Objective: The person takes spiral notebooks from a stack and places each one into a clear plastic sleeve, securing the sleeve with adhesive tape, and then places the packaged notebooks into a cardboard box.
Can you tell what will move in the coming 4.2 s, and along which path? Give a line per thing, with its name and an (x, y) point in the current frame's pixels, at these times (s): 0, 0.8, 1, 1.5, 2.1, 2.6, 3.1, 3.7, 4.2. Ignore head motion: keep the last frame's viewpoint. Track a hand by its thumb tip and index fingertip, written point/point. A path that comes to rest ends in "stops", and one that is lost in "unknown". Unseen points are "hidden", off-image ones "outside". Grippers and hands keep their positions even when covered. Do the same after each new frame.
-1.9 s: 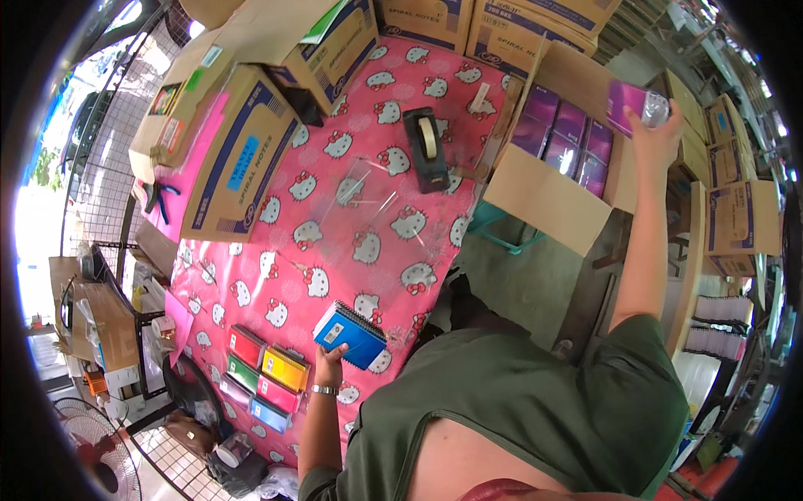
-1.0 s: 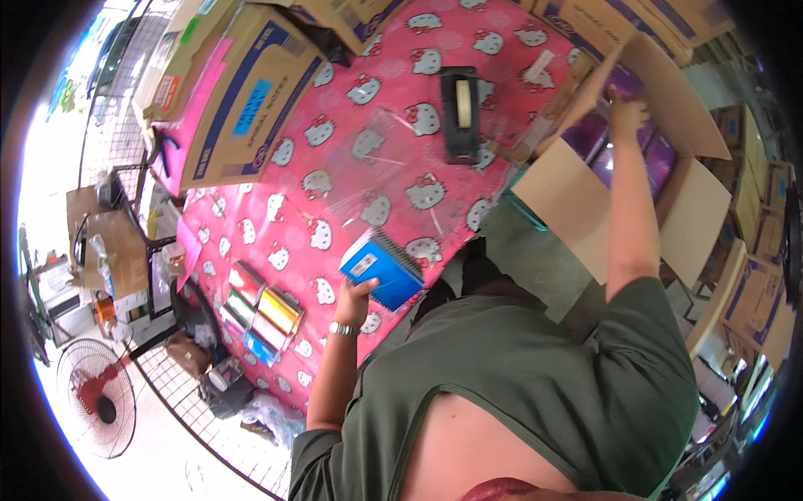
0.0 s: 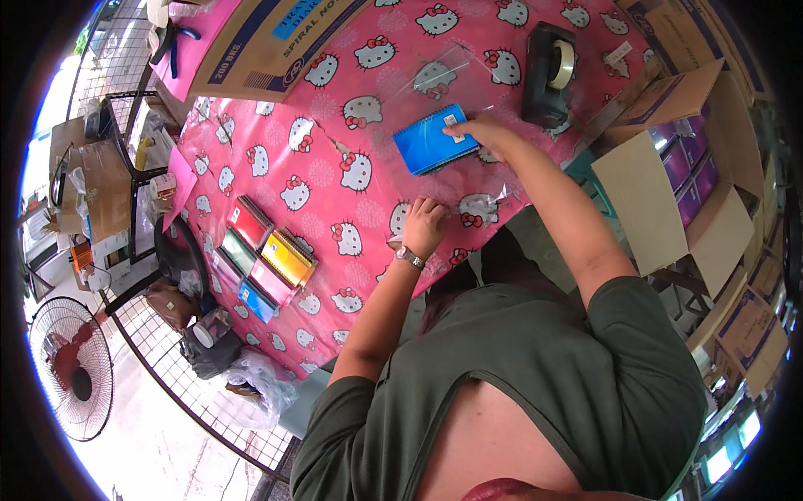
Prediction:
clear plastic sheet: (439, 148) (440, 138) (434, 140) (436, 146) (439, 143) (427, 138) (426, 144) (421, 136) (419, 135)
left hand: (440, 218)/(444, 214) (401, 186)/(401, 181) (389, 182)/(389, 179) (422, 213)/(420, 203) (428, 208)/(430, 193) (425, 206)/(428, 198) (416, 198)/(412, 190) (450, 191)/(437, 160) (449, 181)/(432, 148)
right hand: (445, 130)/(448, 127) (493, 136)/(489, 132) (488, 131)/(482, 126) (470, 197)/(470, 186) (479, 126)/(476, 132) (468, 128)/(467, 127) (478, 173)/(477, 169) (477, 129)/(475, 120) (396, 129)/(399, 122)

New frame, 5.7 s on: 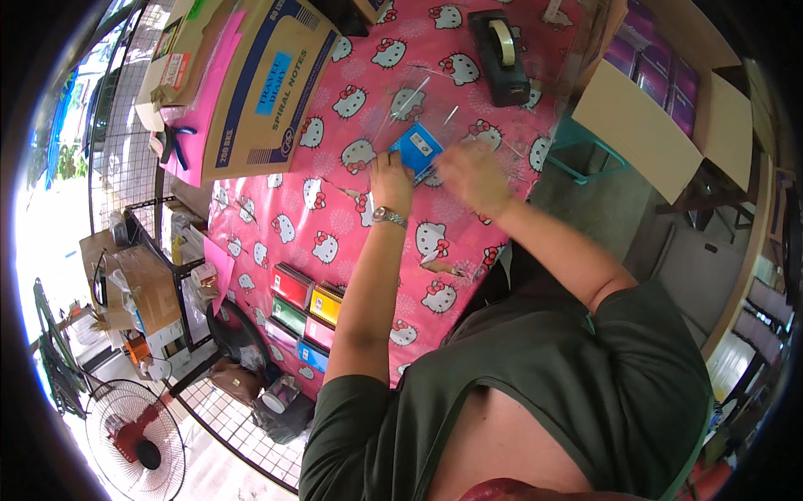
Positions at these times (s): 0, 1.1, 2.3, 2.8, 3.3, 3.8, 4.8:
notebook stack with blue cover: (414, 153) (408, 153) (439, 186) (442, 186) (444, 187) (439, 179) (433, 183)
clear plastic sheet: (414, 153) (409, 160) (429, 190) (432, 187) (432, 189) (425, 182) (433, 186)
left hand: (405, 166)/(399, 152) (417, 183)/(412, 169) (371, 180)/(403, 184) (408, 188)/(416, 167) (415, 197)/(421, 183) (424, 202)/(414, 196) (422, 195)/(417, 176)
right hand: (448, 181)/(439, 159) (424, 151)/(425, 153) (471, 152)/(453, 171) (462, 174)/(438, 156) (449, 190)/(443, 181) (434, 185)/(441, 179) (429, 179)/(444, 161)

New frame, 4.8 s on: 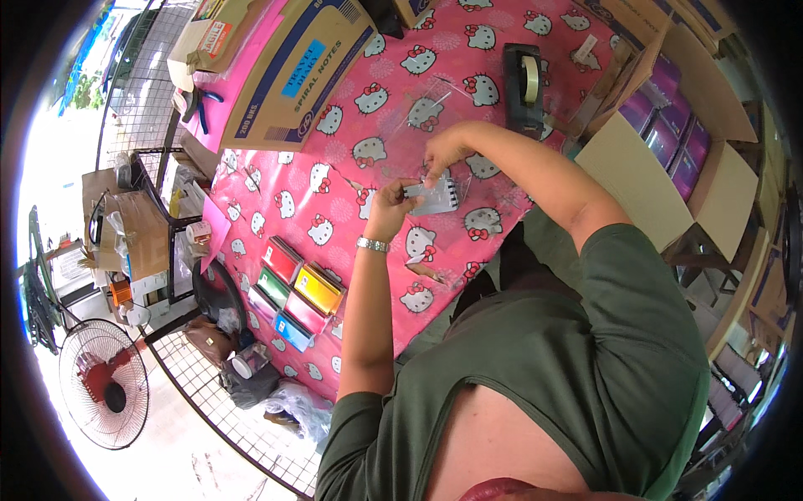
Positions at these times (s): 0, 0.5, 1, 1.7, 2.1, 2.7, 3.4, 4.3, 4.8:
notebook stack with blue cover: (432, 195) (411, 214) (430, 217) (427, 222) (423, 214) (428, 210) (435, 212) (657, 114) hidden
clear plastic sheet: (432, 195) (411, 214) (426, 215) (425, 217) (420, 212) (428, 210) (435, 212) (657, 114) hidden
left hand: (420, 202)/(419, 183) (435, 244)/(433, 229) (397, 215)/(394, 201) (409, 224)/(417, 209) (424, 227)/(418, 222) (418, 217)/(410, 199) (423, 210)/(420, 194) (426, 259)/(420, 242) (288, 304)/(279, 301)
right hand: (429, 189)/(447, 174) (442, 224)/(408, 181) (451, 200)/(442, 185) (448, 220)/(437, 213) (436, 221)/(442, 212) (537, 123)/(535, 128) (427, 201)/(442, 180) (671, 108)/(665, 115) (492, 112)/(501, 88)

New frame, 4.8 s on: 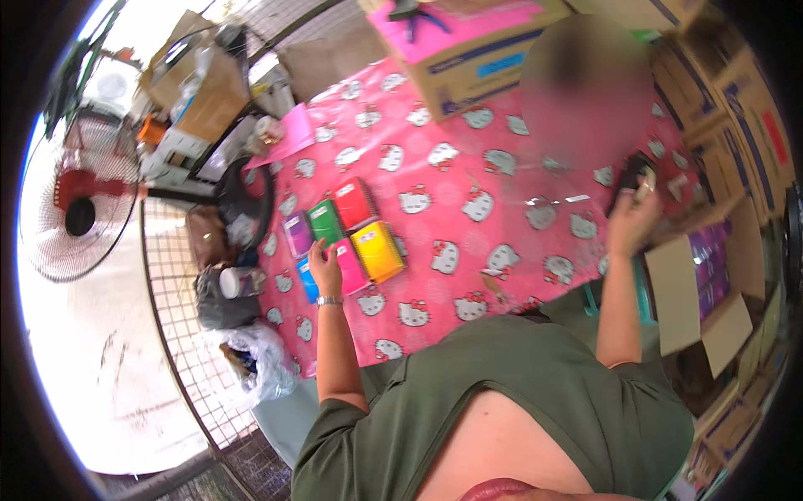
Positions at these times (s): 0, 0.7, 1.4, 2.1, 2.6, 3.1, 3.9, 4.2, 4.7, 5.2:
stack of assorted spiral notebooks: hidden (329, 230) (294, 237) (348, 241) (283, 275) (284, 263) (364, 299) (387, 319) (376, 339) (361, 338)
purple spiral notebook: (299, 234) (307, 239) (317, 228) (329, 215) (286, 231) (306, 232) stops
red spiral notebook: (354, 203) (354, 203) (354, 203) (354, 203) (354, 203) (350, 202) (359, 302) (386, 329) (384, 333) hidden
yellow spiral notebook: (378, 252) (378, 252) (378, 252) (378, 252) (378, 252) (378, 252) (386, 241) (378, 305) (365, 338) hidden
pink spiral notebook: (350, 267) (350, 267) (350, 267) (350, 267) (350, 267) (350, 267) (350, 267) (350, 267) (343, 263) (353, 341)
left hand: (334, 246)/(324, 239) (308, 247)/(297, 243) (282, 241)/(293, 239) (333, 238)/(335, 231) (275, 281)/(276, 271) (273, 262)/(278, 255) (346, 302)/(349, 292) (342, 322)/(365, 303) (369, 353)/(366, 337) (329, 355)/(342, 332)
right hand: (628, 190)/(642, 178) (332, 209)/(335, 199) (288, 228)/(293, 219) (340, 222)/(344, 213) (282, 233)/(286, 221) (344, 196)/(358, 173) (394, 240)/(402, 228) (363, 300)/(348, 299) (341, 258)/(336, 240) (316, 292)/(320, 271)

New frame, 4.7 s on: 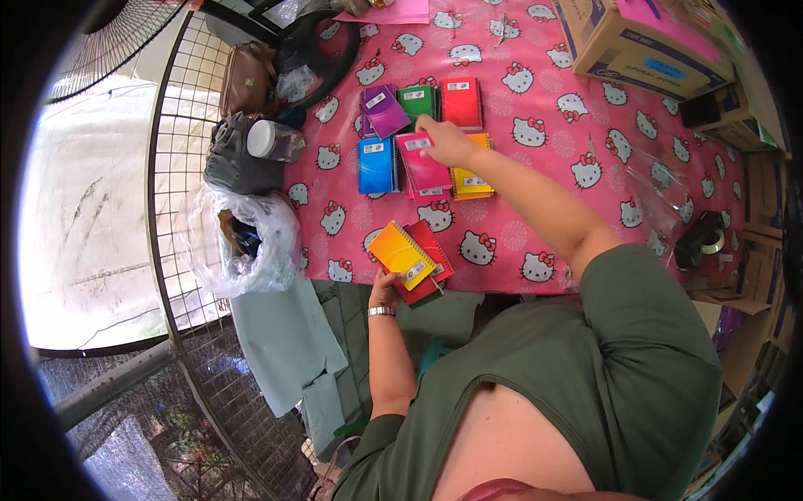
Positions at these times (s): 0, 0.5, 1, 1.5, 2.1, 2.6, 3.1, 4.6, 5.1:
clear plastic sheet: (655, 188) (655, 188) (655, 188) (655, 188) (655, 188) (655, 188) (675, 192) (636, 211) (648, 211)
stack of assorted spiral notebooks: (412, 259) (397, 253) (425, 266) (634, 212) (618, 237) (638, 237) (658, 253) (620, 202) (644, 207)
pink spiral notebook: (423, 162) (393, 255) (438, 272) hidden hidden hidden hidden hidden hidden
blue spiral notebook: (376, 165) (376, 164) (402, 226) hidden hidden hidden hidden hidden hidden
left hand: (403, 274)/(402, 253) (357, 262)/(379, 240) (386, 259)/(407, 239) (621, 236)/(624, 200) (614, 249)/(617, 213) (604, 217)/(626, 198) (620, 186)/(624, 183) (579, 246)/(582, 242) (588, 234)/(593, 232)
right hand: (419, 156)/(423, 133) (373, 183)/(385, 160) (415, 230)/(421, 212) (624, 244)/(649, 208) (611, 251)/(634, 228) (624, 248)/(647, 224) (641, 264)/(664, 248) (639, 197)/(620, 215) (631, 217)/(647, 212)

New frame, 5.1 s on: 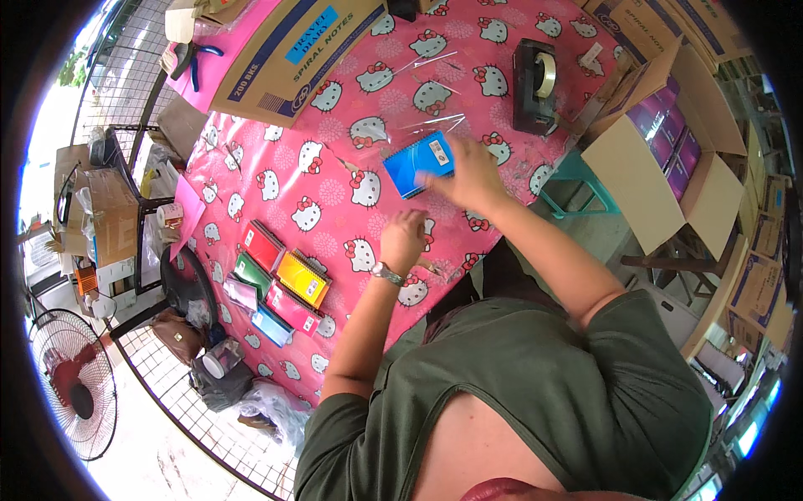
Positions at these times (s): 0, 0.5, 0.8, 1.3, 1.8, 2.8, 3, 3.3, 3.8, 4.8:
left hand: (422, 224)/(426, 216) (440, 209)/(431, 180) (461, 207)/(442, 175) (458, 211)/(441, 178) (443, 202)/(438, 178) (400, 190)/(403, 178) (416, 172)/(411, 154) (418, 169)/(413, 158) (410, 174)/(410, 168) (417, 188)/(424, 163)
right hand: (422, 184)/(450, 144) (443, 150)/(444, 143) (435, 135)/(438, 137) (434, 141)/(439, 141) (411, 111)/(410, 111) (426, 169)/(424, 163) (423, 166)/(421, 161) (462, 181)/(460, 169) (450, 176)/(458, 150) (541, 162)/(538, 170)

